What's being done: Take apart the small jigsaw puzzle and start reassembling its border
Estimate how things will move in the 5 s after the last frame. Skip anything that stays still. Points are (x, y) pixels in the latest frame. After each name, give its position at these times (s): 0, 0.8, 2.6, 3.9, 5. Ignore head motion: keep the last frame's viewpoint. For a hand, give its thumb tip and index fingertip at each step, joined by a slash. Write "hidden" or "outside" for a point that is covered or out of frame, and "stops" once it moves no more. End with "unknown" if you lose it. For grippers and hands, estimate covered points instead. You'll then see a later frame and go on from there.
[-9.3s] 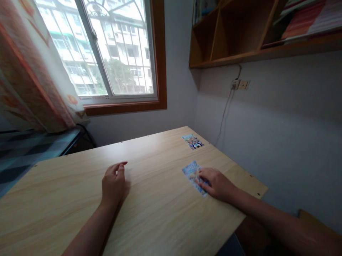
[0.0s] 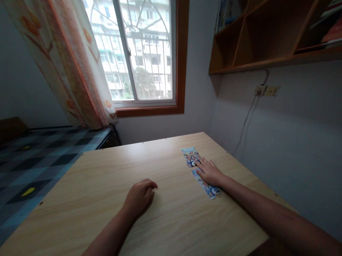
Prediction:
small jigsaw puzzle: (192, 157) (170, 176) (170, 176) (166, 173) (167, 172)
Bluey picture card: (206, 183) (181, 220) stops
left hand: (150, 190)/(157, 191) (160, 189)/(163, 188) (171, 183)/(166, 164) (166, 174)/(167, 163) (171, 184)/(167, 164)
right hand: (197, 171)/(195, 161) (168, 173)/(171, 161) (171, 176)/(166, 165) (171, 171)/(165, 155) (172, 179)/(163, 157)

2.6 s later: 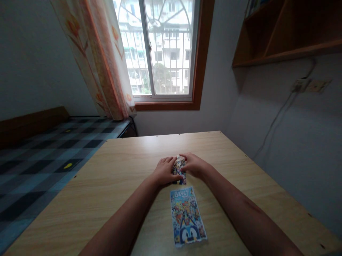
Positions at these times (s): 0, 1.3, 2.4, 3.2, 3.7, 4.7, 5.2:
left hand: (181, 177)/(177, 157) (177, 167)/(178, 157) (181, 178)/(178, 158) (179, 174)/(182, 163) (172, 166)/(176, 158) (173, 166)/(176, 164) (178, 172)/(180, 161)
right hand: (181, 171)/(176, 158) (181, 165)/(177, 149) (182, 173)/(175, 151) (182, 174)/(174, 154) (182, 173)/(174, 157) (179, 175)/(175, 166) (180, 170)/(177, 163)

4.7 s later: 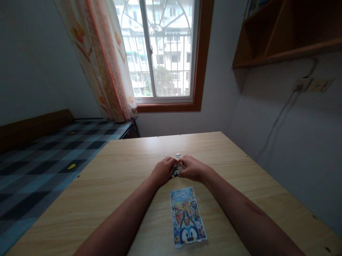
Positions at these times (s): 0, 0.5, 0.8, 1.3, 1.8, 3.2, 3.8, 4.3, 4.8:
small jigsaw puzzle: (177, 168) (179, 165) (180, 164) (177, 165) (181, 163) (176, 164) (177, 162) (173, 163) (169, 166)
left hand: (174, 167)/(177, 165) (178, 172)/(181, 162) (177, 168)/(178, 168) (178, 173)/(181, 161) (176, 169)/(181, 164) (176, 171)/(177, 164) (171, 164)/(176, 164) (165, 160)/(168, 155) (166, 172)/(168, 163)
right hand: (180, 176)/(176, 167) (180, 170)/(178, 164) (185, 172)/(178, 162) (181, 165)/(177, 165) (184, 162)/(178, 154) (183, 167)/(179, 165) (177, 147)/(174, 142) (181, 160)/(176, 154) (171, 173)/(168, 157)

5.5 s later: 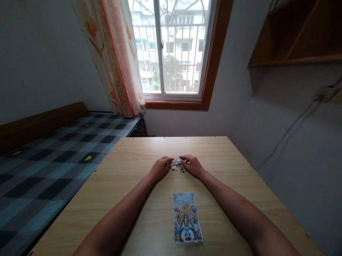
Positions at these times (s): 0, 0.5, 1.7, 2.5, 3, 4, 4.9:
small jigsaw puzzle: (177, 166) (179, 166) (182, 167) (182, 167) (175, 167) (162, 168) (128, 160)
left hand: (172, 163)/(175, 161) (162, 168)/(168, 163) (180, 165)/(183, 164) (187, 171)/(188, 162) (186, 169)/(188, 169) (92, 164)/(99, 161) (102, 161)/(110, 160)
right hand: (181, 162)/(178, 158) (196, 172)/(192, 162) (184, 168)/(182, 165) (190, 169)/(188, 162) (203, 171)/(199, 167) (159, 175)/(157, 162) (149, 157)/(152, 145)

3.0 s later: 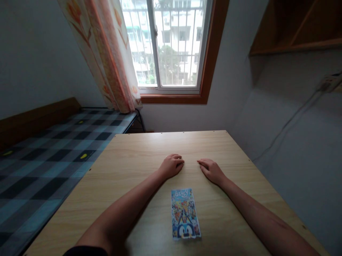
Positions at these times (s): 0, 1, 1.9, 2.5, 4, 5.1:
small jigsaw puzzle: (173, 164) (159, 165) (123, 158) (123, 158) (123, 158) (126, 157)
Bluey picture card: (185, 213) (185, 213) (185, 213) (178, 210) (182, 224) (182, 224)
left hand: (183, 165)/(185, 165) (84, 163)/(93, 160) (95, 160)/(104, 158) (176, 217)/(177, 203) (94, 185)/(98, 180) (130, 157)/(129, 151)
right hand: (201, 166)/(196, 163) (156, 172)/(153, 158) (145, 154)/(148, 141) (219, 181)/(217, 169) (217, 181)/(214, 174) (204, 204)/(197, 185)

